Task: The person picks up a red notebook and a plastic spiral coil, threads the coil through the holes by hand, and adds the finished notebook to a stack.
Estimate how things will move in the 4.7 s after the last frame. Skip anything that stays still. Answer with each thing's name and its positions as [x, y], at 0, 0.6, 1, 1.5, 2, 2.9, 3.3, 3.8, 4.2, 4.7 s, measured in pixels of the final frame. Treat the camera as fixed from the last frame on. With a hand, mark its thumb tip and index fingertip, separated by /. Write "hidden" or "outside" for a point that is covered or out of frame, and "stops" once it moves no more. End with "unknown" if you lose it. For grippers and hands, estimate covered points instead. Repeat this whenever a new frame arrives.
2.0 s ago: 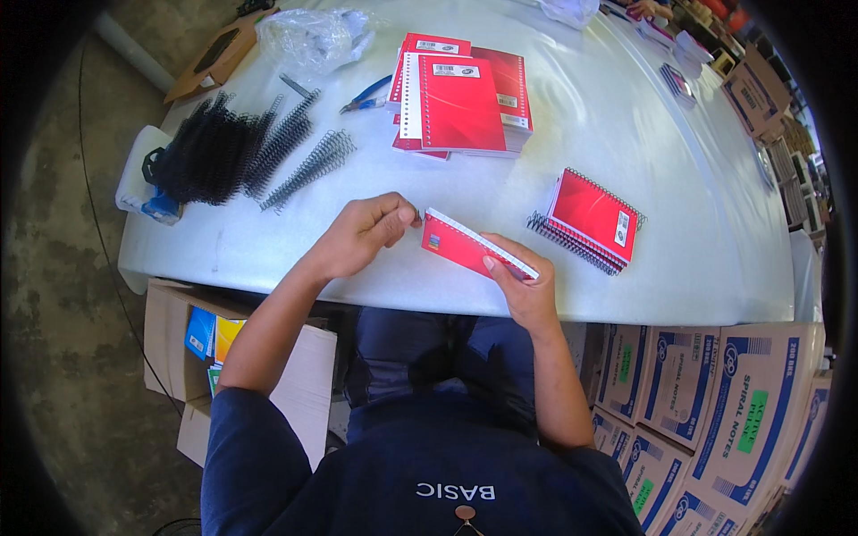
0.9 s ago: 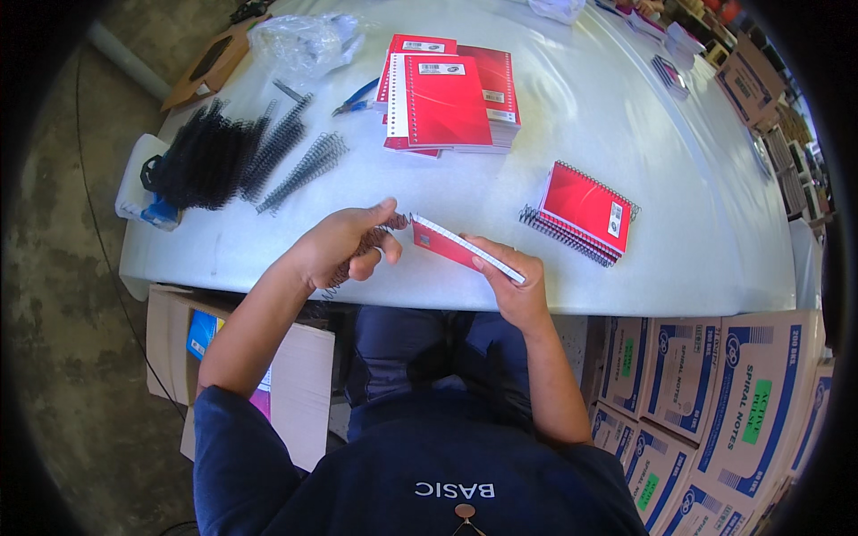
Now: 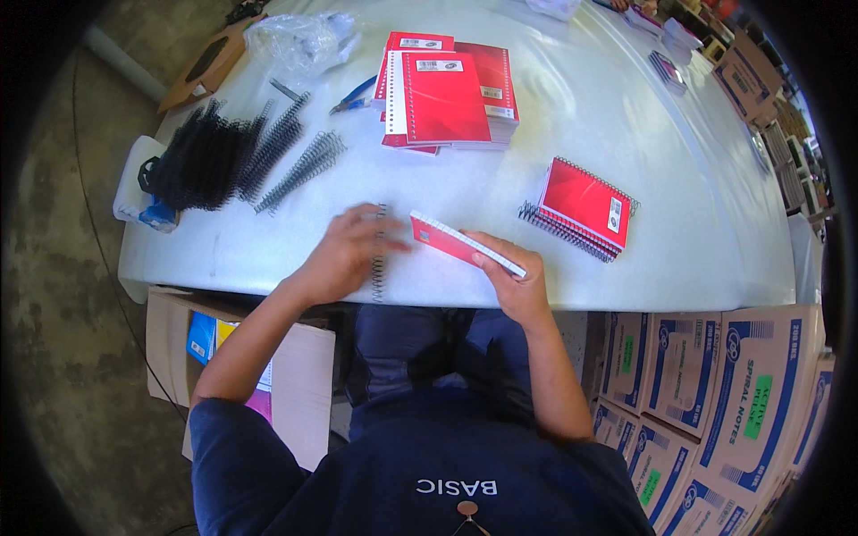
red notebook: [460, 245] [464, 240] [457, 250] [445, 268] [440, 274] [436, 295] [421, 287] [426, 267] [373, 238] [386, 255]
black spiral coil: [379, 252] [402, 215] [367, 213] [388, 239] [367, 191] [376, 255] [401, 279] [410, 250] [354, 238] [362, 230]
left hand: [366, 241]/[387, 222] [396, 218]/[394, 226] [398, 222]/[394, 212] [392, 257]/[394, 234] [392, 253]/[392, 232] [423, 387]/[430, 316] [444, 340]/[424, 271] [456, 348]/[455, 299] [454, 250]/[441, 236] [436, 328]/[413, 242]
right hand: [479, 258]/[469, 237] [480, 252]/[474, 229] [475, 262]/[466, 240] [459, 279]/[449, 255] [455, 278]/[443, 257] [449, 299]/[438, 273] [430, 302]/[428, 246] [431, 293]/[457, 223] [421, 291]/[419, 267] [405, 280]/[395, 247]

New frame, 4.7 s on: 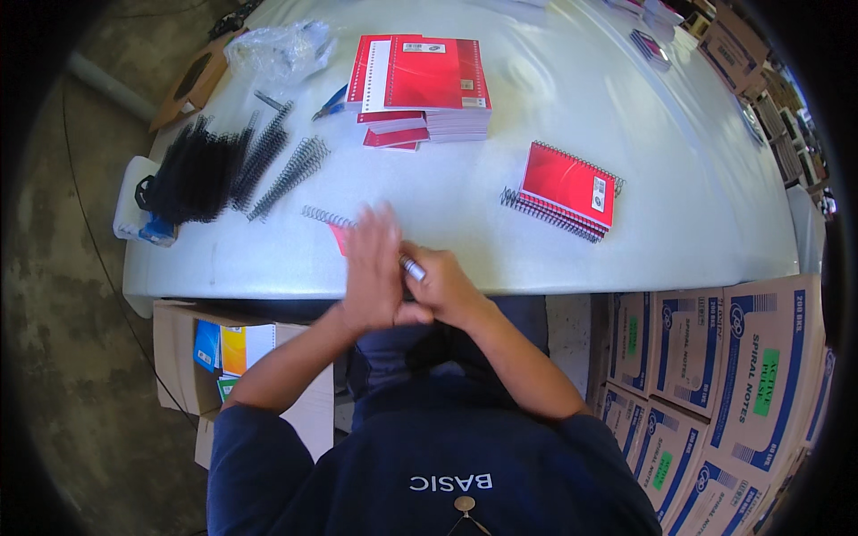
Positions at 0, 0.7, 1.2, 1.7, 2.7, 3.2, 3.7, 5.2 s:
red notebook: [375, 249] [389, 262] [401, 260] [438, 298] [571, 182] [588, 177] stops
black spiral coil: [349, 226] [316, 253] [321, 249] [462, 259] [586, 159] [601, 157] stops
red notebook: [424, 72] [424, 72] [424, 72] [424, 72] [424, 72] [424, 72] [483, 112] [449, 225]
left hand: [426, 317]/[399, 235] [420, 270]/[427, 242] [425, 274]/[428, 257] [482, 272]/[464, 257] [538, 179]/[522, 159] [544, 176]/[543, 148] [450, 164]/[486, 135] [397, 197]/[394, 218]
right hand: [397, 272]/[385, 241] [401, 272]/[392, 252] [402, 274]/[392, 260] [443, 276]/[441, 255] [603, 224]/[615, 200] [622, 206]/[633, 201] [484, 162]/[492, 120] [471, 238]/[466, 214]

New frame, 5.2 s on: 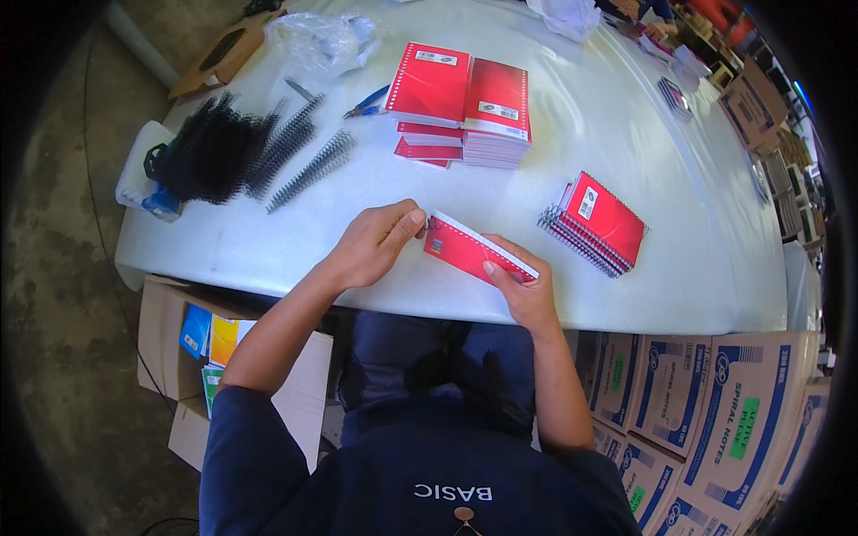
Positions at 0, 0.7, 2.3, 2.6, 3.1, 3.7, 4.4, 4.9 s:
red notebook: [475, 251] [473, 251] [469, 255] [468, 256] [453, 274] [444, 300] [452, 320] [455, 310]
black spiral coil: [424, 225] [419, 214] [395, 210] [409, 219] [415, 244] [343, 247] [349, 240] [382, 241]
left hand: [421, 213]/[412, 234] [412, 207]/[409, 213] [410, 214]/[403, 200] [427, 232]/[436, 208] [404, 256]/[409, 237] [415, 338]/[407, 248] [445, 335]/[438, 263] [421, 318]/[417, 251]
right hand: [487, 264]/[484, 238] [485, 265]/[481, 242] [483, 268]/[477, 245] [483, 268]/[475, 246] [468, 285]/[459, 262] [449, 306]/[440, 280] [454, 315]/[447, 287] [447, 313]/[443, 284]

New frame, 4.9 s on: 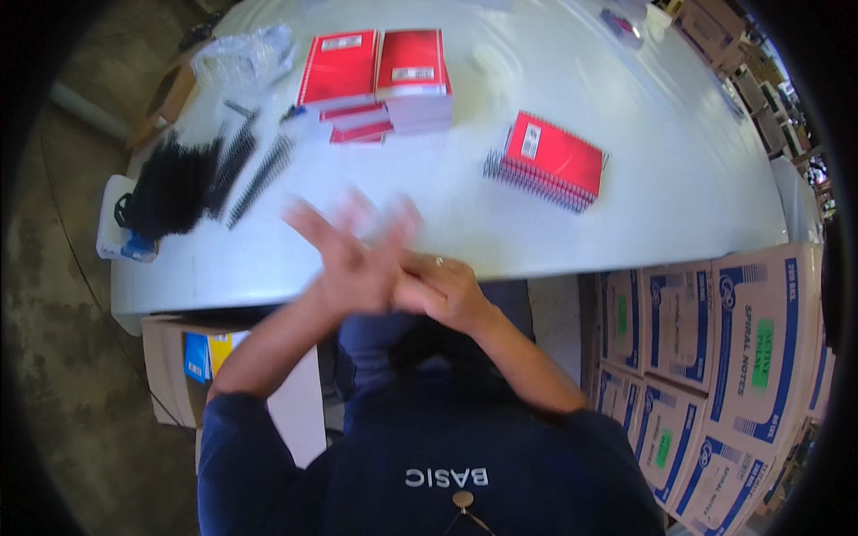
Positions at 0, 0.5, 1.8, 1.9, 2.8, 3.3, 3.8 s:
red notebook: [418, 279] [377, 243] [414, 246] [413, 258] [388, 237] [385, 256] [495, 151]
black spiral coil: [330, 228] [361, 221] [349, 220] [313, 231] [332, 216] [324, 234] [534, 120]
left hand: [391, 294]/[363, 228] [430, 344]/[414, 256] [420, 263]/[423, 221] [408, 267]/[423, 247] [436, 256]/[443, 225] [428, 264]/[436, 249] [506, 179]/[488, 143]
right hand: [411, 284]/[396, 255] [398, 269]/[393, 234] [407, 265]/[396, 247] [401, 260]/[389, 243] [407, 255]/[398, 234] [406, 263]/[398, 246] [541, 191]/[549, 159]

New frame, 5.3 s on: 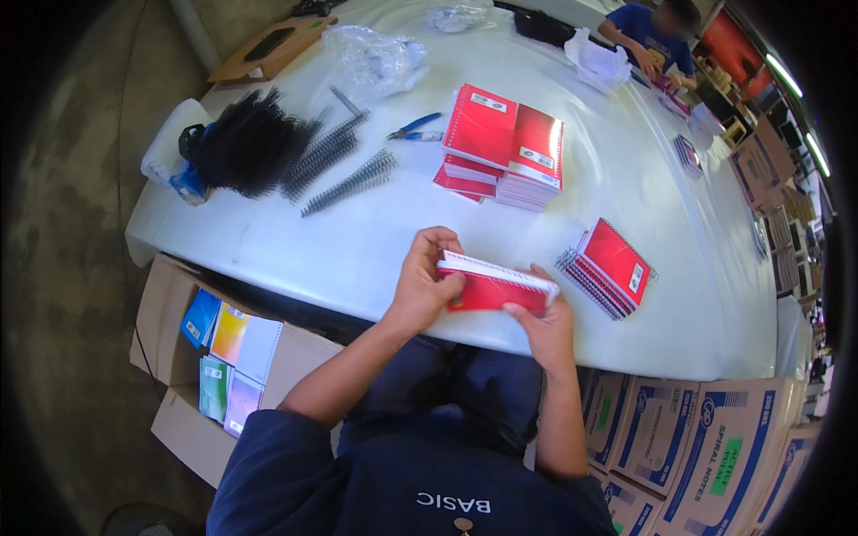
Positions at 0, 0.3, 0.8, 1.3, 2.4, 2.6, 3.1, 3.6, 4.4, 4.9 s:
red notebook: [495, 285] [505, 291] [503, 291] [507, 289] [506, 279] [505, 282] [491, 296] [472, 313] [461, 332] [459, 349]
black spiral coil: hidden hidden hidden hidden [454, 243] [414, 255] [453, 257] [429, 285] [409, 272] [355, 258]
small bunch of black spiral coils: [350, 184] [350, 184] [358, 173] [414, 210] [397, 193] stops
left hand: [465, 276]/[458, 237] [467, 288]/[473, 255] [350, 194]/[337, 199] [414, 220]/[416, 201] [456, 225]/[443, 257] [460, 222]/[442, 253] [457, 268]/[465, 250] [418, 295]/[425, 279] [427, 390]/[430, 311] [428, 348]/[440, 290]
right hand: [509, 297]/[519, 278] [508, 304]/[522, 278] [511, 296]/[509, 273] [517, 303]/[512, 287] [515, 292]/[511, 271] [513, 295]/[508, 274] [501, 307]/[496, 287] [479, 322]/[473, 299] [469, 335]/[463, 311] [455, 336]/[448, 312]

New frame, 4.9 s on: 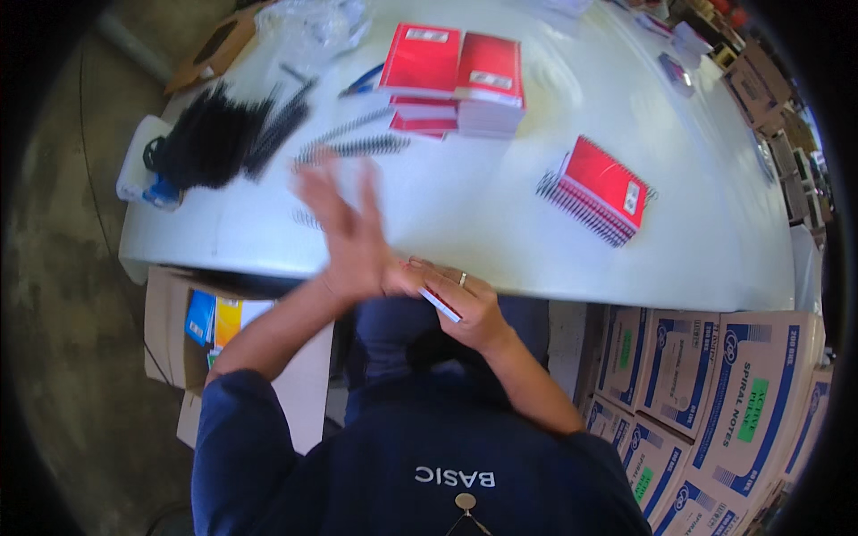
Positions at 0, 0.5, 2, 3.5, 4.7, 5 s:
red notebook: [437, 297] [452, 278] [594, 221] [611, 183] stops
black spiral coil: [315, 221] hidden [601, 207] [621, 164] stops
red notebook: [421, 60] [421, 60] [421, 60] [477, 233] [488, 227] [485, 231]
black spiral coil: hidden hidden hidden hidden [437, 188] [412, 184]
left hand: [414, 302]/[412, 239] [450, 321]/[451, 252] [551, 217]/[568, 184] [445, 233]/[445, 200] [430, 184]/[419, 199] [436, 197]/[432, 181]
right hand: [435, 285]/[419, 259] [445, 285]/[437, 254] [609, 240]/[635, 216] [499, 250]/[504, 230] [501, 241]/[496, 215] [498, 243]/[494, 219]

